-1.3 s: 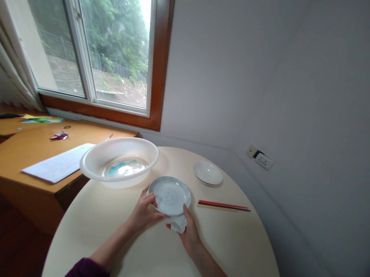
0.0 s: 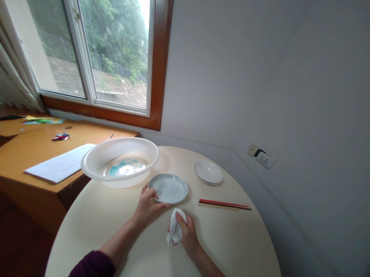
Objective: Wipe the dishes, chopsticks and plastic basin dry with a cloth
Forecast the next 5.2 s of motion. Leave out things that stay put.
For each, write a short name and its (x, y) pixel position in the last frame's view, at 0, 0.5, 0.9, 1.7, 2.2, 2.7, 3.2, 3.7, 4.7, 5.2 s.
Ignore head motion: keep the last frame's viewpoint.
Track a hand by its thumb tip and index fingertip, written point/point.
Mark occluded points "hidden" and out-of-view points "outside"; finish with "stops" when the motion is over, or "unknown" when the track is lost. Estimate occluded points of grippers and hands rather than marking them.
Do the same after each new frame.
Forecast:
pale blue-grey plate: (168, 189) (173, 180) stops
white wiping cloth: (176, 226) (177, 224) (177, 223) (177, 223) (177, 223) (177, 223) (177, 223) (186, 204) (202, 171) (202, 171)
left hand: (168, 204)/(156, 201) (174, 193)/(163, 192) (177, 190)/(165, 189) (177, 194)/(166, 192) (176, 195)/(167, 194) (176, 196)/(168, 193) (176, 196)/(169, 193) (175, 196)/(170, 183) (171, 188)/(168, 180) (169, 185)/(167, 181)
right hand: (176, 211)/(173, 222) (178, 209)/(174, 222) (178, 209)/(174, 221) (178, 208)/(174, 220) (178, 208)/(174, 220) (179, 208)/(174, 219) (179, 208)/(175, 220) (187, 196)/(179, 202) (197, 174)/(199, 178) (197, 179)/(200, 177)

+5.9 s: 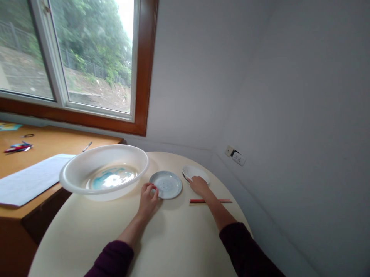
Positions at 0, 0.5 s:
right hand: (189, 183)/(191, 179) (192, 172)/(194, 176)

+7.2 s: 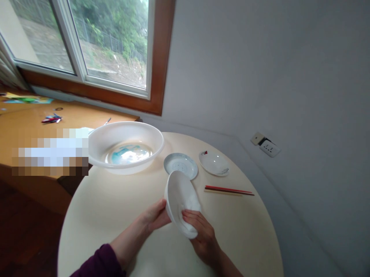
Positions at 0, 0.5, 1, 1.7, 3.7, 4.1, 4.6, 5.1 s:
white wiping cloth: (190, 215) (191, 215) (193, 215) (192, 211) (191, 207) (201, 201) (204, 204) (206, 205)
plain white shallow bowl: (183, 204) (182, 210) (185, 205) (185, 206) (179, 218) (179, 214) (176, 206) (181, 206)
left hand: (166, 199)/(179, 198) (169, 191)/(186, 205) (169, 197)/(178, 194) (167, 204)/(182, 201) (171, 187)/(187, 195) (175, 196)/(186, 201) (169, 193)/(177, 193) (174, 193)/(181, 197)
right hand: (187, 231)/(182, 220) (189, 233)/(185, 225) (189, 232)/(185, 222) (189, 231)/(185, 222) (192, 228)/(181, 210) (195, 222)/(187, 200) (199, 218)/(196, 198) (198, 219)/(193, 202)

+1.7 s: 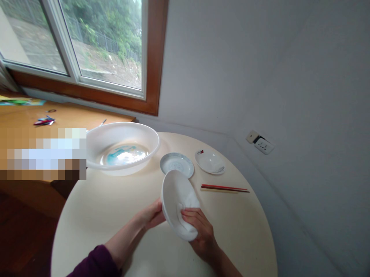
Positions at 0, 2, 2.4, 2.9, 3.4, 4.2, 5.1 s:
white wiping cloth: (188, 210) (188, 206) (197, 199) (200, 202) (202, 204) (210, 201) (210, 203)
plain white shallow bowl: (180, 205) (175, 217) (175, 213) (172, 205) (177, 205) (182, 209) (182, 209)
left hand: (162, 203)/(178, 200) (167, 187)/(183, 194) (170, 195)/(181, 200) (165, 193)/(172, 193) (169, 193)/(177, 196) (170, 188)/(184, 192) (168, 186)/(178, 188)
right hand: (185, 230)/(181, 221) (188, 227)/(177, 209) (192, 220)/(184, 199) (194, 216)/(192, 197) (194, 217)/(189, 201) (198, 219)/(198, 197) (196, 220)/(201, 204)

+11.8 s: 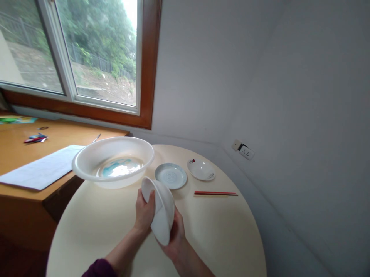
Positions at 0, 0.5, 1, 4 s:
white wiping cloth: (161, 227) (159, 226) (163, 227) (182, 198)
plain white shallow bowl: (158, 206) (155, 202) (153, 200) (161, 208)
left hand: (155, 193)/(150, 191) (150, 188)/(147, 190) (149, 188)/(145, 191) (159, 192)/(156, 192)
right hand: (168, 200)/(157, 199) (176, 207)/(160, 211) (173, 223)/(158, 215) (180, 196)/(168, 200)

